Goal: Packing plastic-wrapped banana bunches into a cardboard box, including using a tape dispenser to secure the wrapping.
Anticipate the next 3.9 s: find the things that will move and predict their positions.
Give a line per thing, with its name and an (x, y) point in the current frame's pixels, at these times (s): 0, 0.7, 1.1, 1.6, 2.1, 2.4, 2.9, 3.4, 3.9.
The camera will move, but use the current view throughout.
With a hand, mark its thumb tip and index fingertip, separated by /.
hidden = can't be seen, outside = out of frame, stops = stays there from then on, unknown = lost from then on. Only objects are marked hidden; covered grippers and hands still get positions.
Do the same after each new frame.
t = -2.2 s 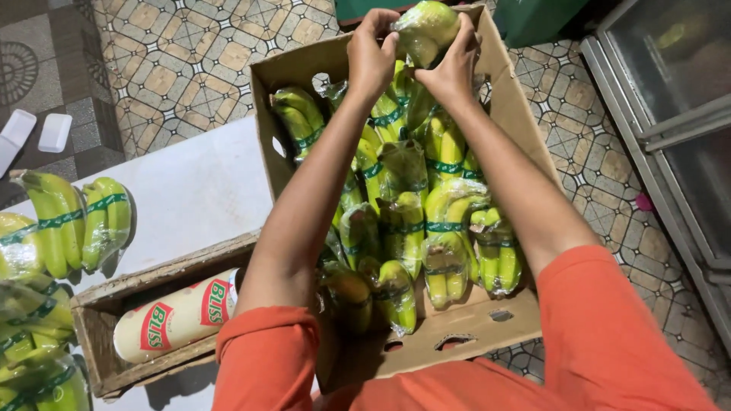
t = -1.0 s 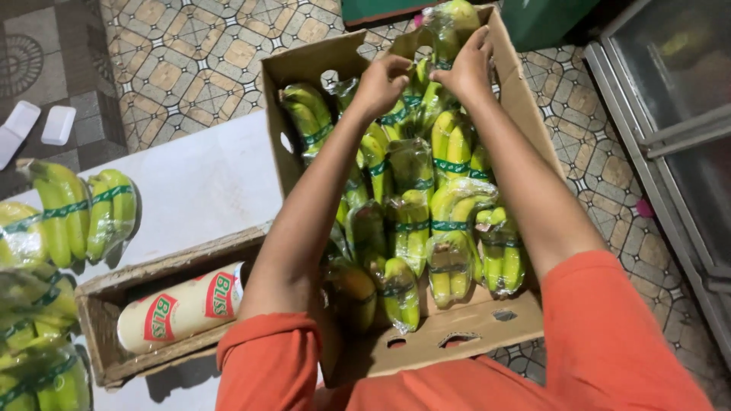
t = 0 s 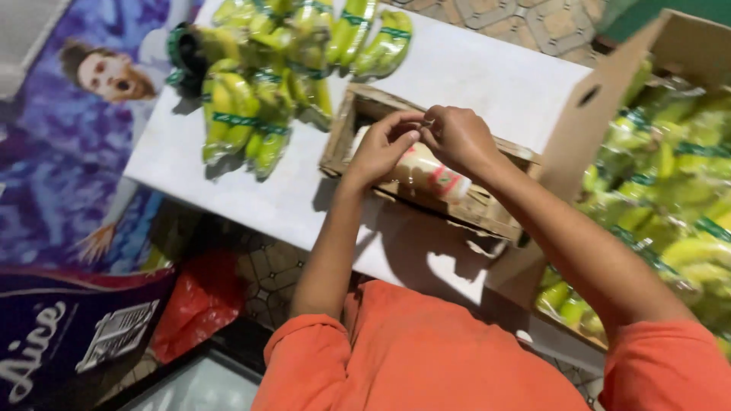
plastic-wrapped banana bunch with green tape and sticker: (270, 131) (268, 133) (280, 131) (264, 134) (345, 201) (397, 236) (458, 241) (478, 244) (487, 245)
left hand: (417, 133)/(422, 113) (270, 169)/(253, 164) (271, 166)/(258, 161) (269, 175)/(264, 151) (311, 277)/(329, 198) (356, 309)/(379, 228) (410, 309)/(434, 226) (470, 276)/(457, 252) (478, 226)/(468, 233)
right hand: (425, 132)/(427, 121) (277, 119)/(283, 86) (289, 102)/(288, 96) (272, 97)/(262, 79) (385, 132)/(374, 120) (445, 163)/(434, 155) (486, 251)/(511, 156) (465, 246)/(528, 182) (467, 242)/(525, 179)

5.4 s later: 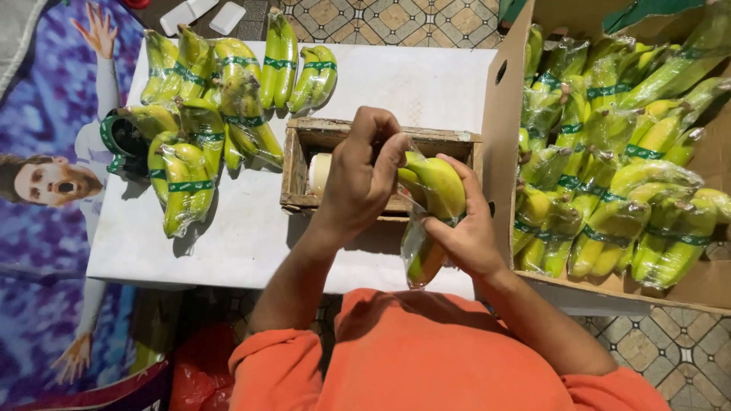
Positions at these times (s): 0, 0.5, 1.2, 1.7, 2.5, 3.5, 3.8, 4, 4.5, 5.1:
plastic-wrapped banana bunch with green tape and sticker: (432, 211) (429, 210) (430, 197) (433, 195) (443, 190) (502, 188) (663, 118) (720, 28) (642, 36) (622, 57)
left hand: (400, 136)/(399, 138) (410, 163)/(420, 151) (385, 149)/(397, 157) (400, 126)/(402, 133) (430, 150)/(423, 131) (486, 157)/(465, 134) (637, 129)/(656, 59) (705, 27)/outside (630, 32)/(626, 4) (604, 52)/(592, 34)
right hand: (424, 218)/(444, 150) (423, 214)/(443, 154) (420, 213)/(446, 158) (422, 217)/(450, 162) (433, 196)/(465, 146) (486, 205)/(527, 143) (611, 139)/(659, 89) (672, 49)/(720, 1) (637, 49)/(658, 10) (613, 65)/(634, 35)

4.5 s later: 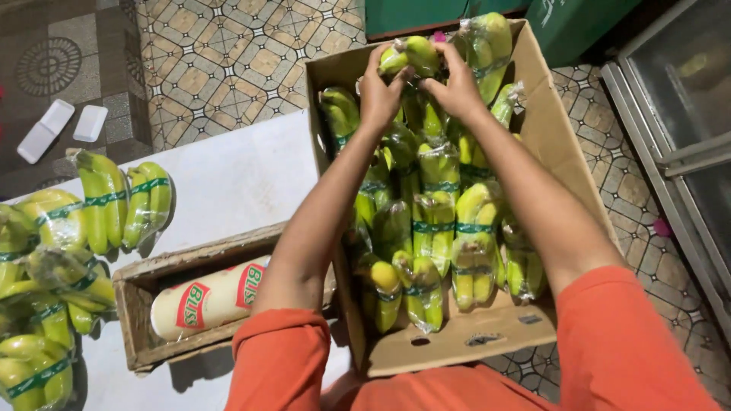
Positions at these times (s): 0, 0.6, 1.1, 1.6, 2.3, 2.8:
plastic-wrapped banana bunch with green tape and sticker: (416, 78) (419, 92) (411, 97) (381, 117) hidden hidden
left hand: (413, 70)/(397, 45) (409, 85)/(394, 70) (391, 99)/(377, 97) (298, 159)/(299, 144) (105, 282)/(66, 285) (109, 268)/(31, 272)
right hand: (427, 82)/(425, 44) (421, 95)/(428, 63) (412, 108)/(428, 76) (299, 145)/(289, 140) (103, 301)/(97, 286) (110, 296)/(106, 284)

